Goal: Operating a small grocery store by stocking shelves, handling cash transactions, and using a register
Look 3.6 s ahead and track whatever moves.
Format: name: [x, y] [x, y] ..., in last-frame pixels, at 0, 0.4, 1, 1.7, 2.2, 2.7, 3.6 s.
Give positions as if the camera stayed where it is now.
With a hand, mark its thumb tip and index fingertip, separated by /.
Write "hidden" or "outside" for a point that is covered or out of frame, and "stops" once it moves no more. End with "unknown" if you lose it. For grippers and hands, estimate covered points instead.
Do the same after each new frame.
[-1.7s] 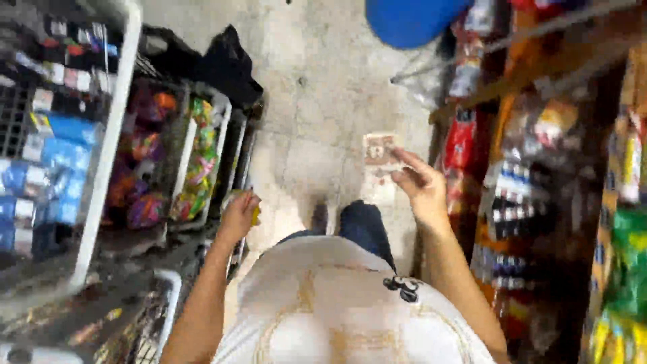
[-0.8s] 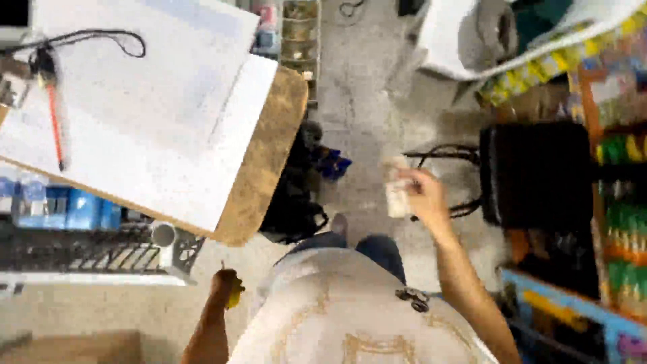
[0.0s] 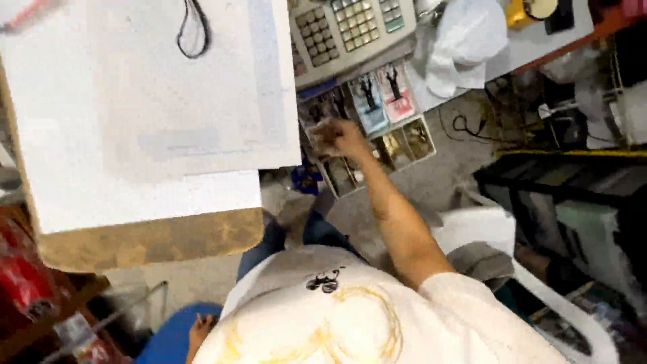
brownish banknote: [321, 136] [317, 126] [314, 123] [314, 123] hidden hidden hidden
yellow tape roll: [182, 274] [225, 324] [220, 302] [226, 325] [191, 302] [33, 302] outside
orange pen: hidden hidden [203, 286] [209, 311] hidden hidden hidden
handful of coins: hidden hidden hidden [426, 139] hidden hidden outside
left hand: [215, 310]/[217, 314] [219, 303]/[220, 304] [217, 280]/[220, 281] [224, 307]/[226, 309] [181, 282]/[188, 284] [22, 301]/[28, 287] outside
right hand: [331, 140]/[320, 134] [322, 133]/[317, 110] [411, 143]/[409, 131] [425, 136]/[429, 133] [353, 168]/[349, 168] [45, 295]/[61, 289] outside

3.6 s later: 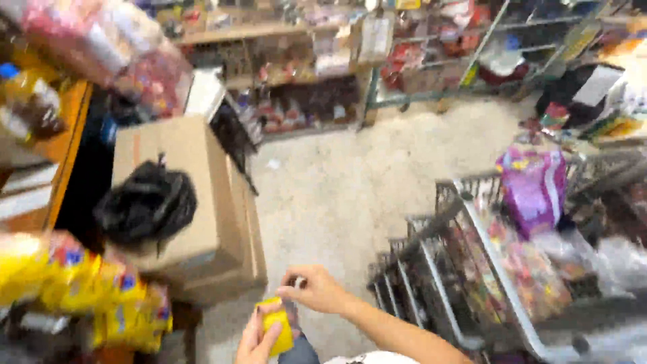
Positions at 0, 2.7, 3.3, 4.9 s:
yellow tape roll: [275, 325] outside outside hidden
handful of coins: [299, 282] hidden hidden outside
left hand: [278, 323]/[281, 308] outside outside unknown
right hand: [277, 290]/[283, 292] outside outside outside

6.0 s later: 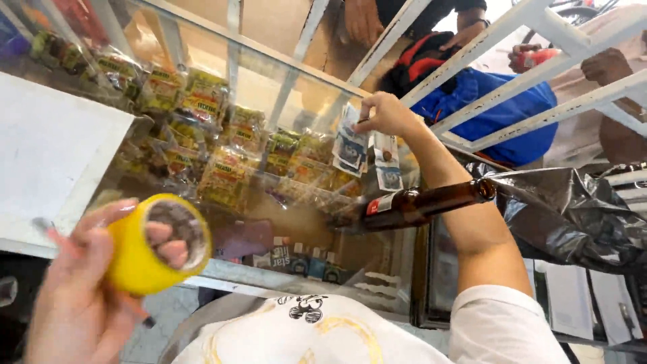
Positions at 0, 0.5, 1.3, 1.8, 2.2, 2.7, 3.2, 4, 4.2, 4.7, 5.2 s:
yellow tape roll: [159, 244] [245, 191] hidden hidden hidden hidden hidden hidden hidden hidden [129, 262]
orange pen: [93, 273] [215, 197] hidden hidden hidden hidden hidden hidden hidden hidden hidden
stack of blue banknotes: [351, 142] [353, 131] [282, 208] [216, 215] [216, 214] [219, 213] [260, 203] [252, 212] [275, 218] [191, 233] [64, 265]
single blue banknote: [386, 162] [386, 162] [386, 162] [386, 162] [386, 162] [386, 162] [373, 161] [527, 223] [326, 288] [207, 233] [98, 258]
handful of coins: hidden hidden [306, 163] [309, 184] [316, 205] hidden hidden hidden hidden hidden hidden
left hand: [98, 229]/[126, 210] [229, 160]/[237, 156] [256, 179]/[301, 174] [238, 215]/[234, 197] [241, 219]/[235, 197] [240, 218]/[239, 196] [276, 214]/[257, 183] [267, 222]/[252, 191] [284, 222]/[274, 195] [212, 232]/[199, 206] [79, 275]/[75, 222]
right hand: [353, 131]/[366, 123] [366, 116]/[377, 108] [293, 186]/[294, 174] [320, 147]/[283, 160] [328, 175]/[284, 181] [493, 186]/[482, 215] [372, 155]/[388, 145] [563, 211]/[566, 201] [358, 235]/[376, 227] [313, 150]/[312, 147] [338, 157]/[323, 165]

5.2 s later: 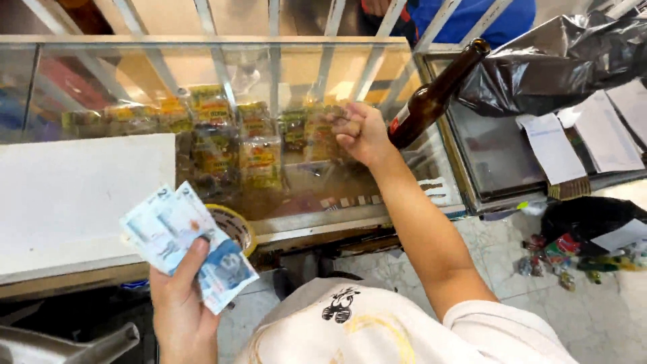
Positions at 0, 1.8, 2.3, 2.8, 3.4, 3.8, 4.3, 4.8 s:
yellow tape roll: [231, 231] hidden hidden hidden hidden hidden outside outside
stack of blue banknotes: [189, 246] hidden hidden outside outside outside outside outside
right hand: [347, 101]/[338, 113] [338, 142]/[351, 121] [353, 115]/[359, 106] [179, 119]/[191, 126] outside outside outside outside

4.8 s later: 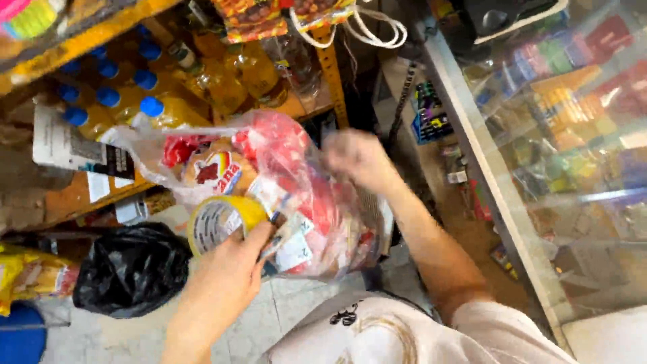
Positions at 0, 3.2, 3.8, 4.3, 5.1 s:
stack of blue banknotes: [291, 238] outside outside outside outside
left hand: [258, 257]/[267, 240] outside outside outside outside
right hand: [326, 168]/[323, 154] [110, 315]/[121, 306] outside outside outside

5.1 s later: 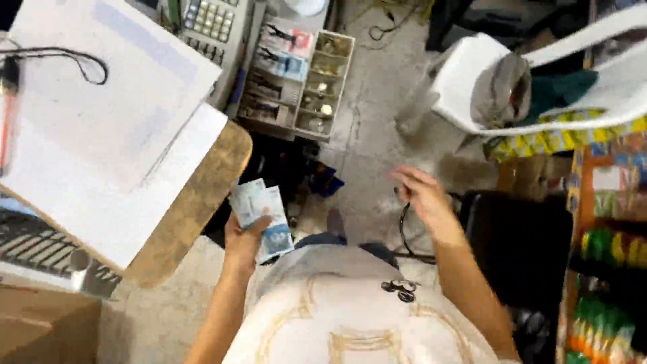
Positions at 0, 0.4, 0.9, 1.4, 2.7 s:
stack of blue banknotes: [262, 219] [281, 156] [311, 83] [306, 89] [314, 92]
single blue banknote: hidden hidden [307, 53] [317, 52] [280, 41]
left hand: [275, 216]/[261, 204] [298, 144]/[269, 154] [311, 71]/[296, 83] [309, 77]/[293, 88] [317, 80]/[303, 96]
right hand: [398, 177]/[395, 166] [327, 103]/[310, 86] [310, 63]/[306, 60] [308, 60]/[304, 59] [304, 80]/[295, 68]

